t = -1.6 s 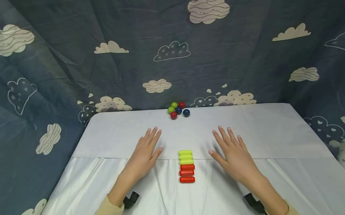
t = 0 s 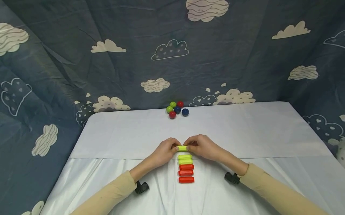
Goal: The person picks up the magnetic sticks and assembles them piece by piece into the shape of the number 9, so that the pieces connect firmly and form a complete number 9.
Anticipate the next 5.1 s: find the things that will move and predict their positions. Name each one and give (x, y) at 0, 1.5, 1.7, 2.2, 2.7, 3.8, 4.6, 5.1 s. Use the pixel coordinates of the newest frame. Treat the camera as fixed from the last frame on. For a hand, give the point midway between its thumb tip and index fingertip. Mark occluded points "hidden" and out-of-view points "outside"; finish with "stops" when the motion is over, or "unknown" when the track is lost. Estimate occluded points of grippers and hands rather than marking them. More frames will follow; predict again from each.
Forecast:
yellow-green magnetic stick: (183, 148) (179, 126) stops
blue ball: (185, 112) (185, 112) (185, 113) (189, 122) stops
red ball: (172, 115) (172, 115) (172, 115) (172, 115) (172, 115) (171, 118) (170, 123) (170, 124)
left hand: (184, 146) (181, 125) (181, 125) (181, 125) (181, 124) (176, 117) (175, 123) (175, 123)
right hand: (190, 147) (188, 111) (189, 112) (192, 122) stops

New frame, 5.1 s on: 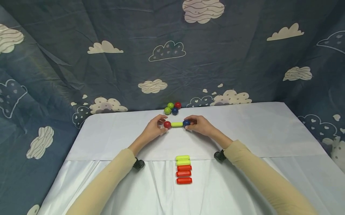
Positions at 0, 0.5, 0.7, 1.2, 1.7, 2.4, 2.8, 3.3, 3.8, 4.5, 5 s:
yellow-green magnetic stick: (183, 158) (183, 158) (183, 158) (182, 156) (168, 137) (167, 133) stops
green ball: (167, 111) (167, 111) (167, 111) (167, 111) (167, 111) (167, 111) (167, 111) (167, 111) (167, 111) (162, 122) (166, 143)
left hand: (173, 123) (184, 142) (188, 151) (188, 154) (173, 134) (171, 130) (170, 127) (169, 113) (172, 110) (167, 122) (171, 143)

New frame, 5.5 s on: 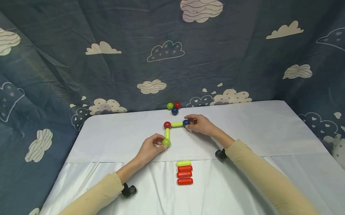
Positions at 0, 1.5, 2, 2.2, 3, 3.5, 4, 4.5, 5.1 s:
yellow-green magnetic stick: (184, 163) (184, 163) (184, 163) (184, 163) (184, 163) (184, 163) (184, 163) (183, 162) (179, 141)
right hand: (190, 122) (172, 134) (171, 133) (171, 133) (171, 133) (175, 133) (186, 156) (187, 160) (182, 140)

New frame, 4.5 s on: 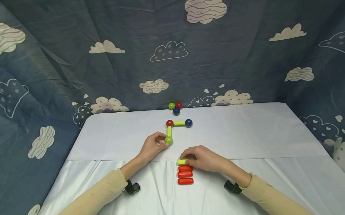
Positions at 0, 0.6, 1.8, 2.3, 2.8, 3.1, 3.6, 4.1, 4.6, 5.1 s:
yellow-green magnetic stick: (184, 162) (180, 141) stops
red magnetic stick: (185, 169) (185, 169) (185, 169) (185, 169) (185, 169) (185, 168) (190, 145) (191, 132) (189, 131) (188, 130)
right hand: (188, 160) (184, 140) (184, 139) (188, 141) (190, 166) (189, 166) (193, 144) (195, 130) (194, 129) (190, 116)

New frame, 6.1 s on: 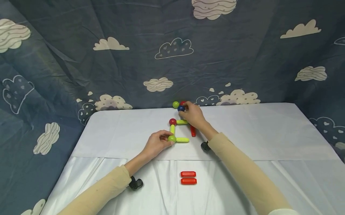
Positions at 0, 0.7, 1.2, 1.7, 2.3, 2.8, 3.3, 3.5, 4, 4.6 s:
red magnetic stick: (188, 174) (188, 174) (188, 174) (188, 174) (188, 174) (188, 174) (188, 174) (188, 174) (188, 174) (190, 164)
blue ball: (181, 109) (194, 131) (193, 140) stops
right hand: (186, 110) (197, 132) (197, 141) (199, 131) (197, 129) (198, 129) (202, 132) (202, 140) (191, 172) (193, 163)

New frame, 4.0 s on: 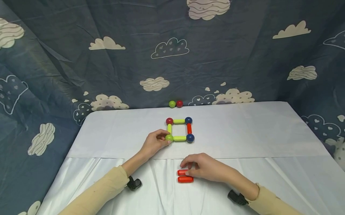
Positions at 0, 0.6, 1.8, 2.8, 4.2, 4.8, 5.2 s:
red magnetic stick: (185, 173) (187, 162) (192, 147) stops
red ball: (180, 104) (180, 104) (180, 104) (180, 104) (185, 106) (194, 116) (195, 137)
right hand: (188, 170) (190, 161) (197, 145) (193, 110) (187, 108) (196, 118) (198, 138)

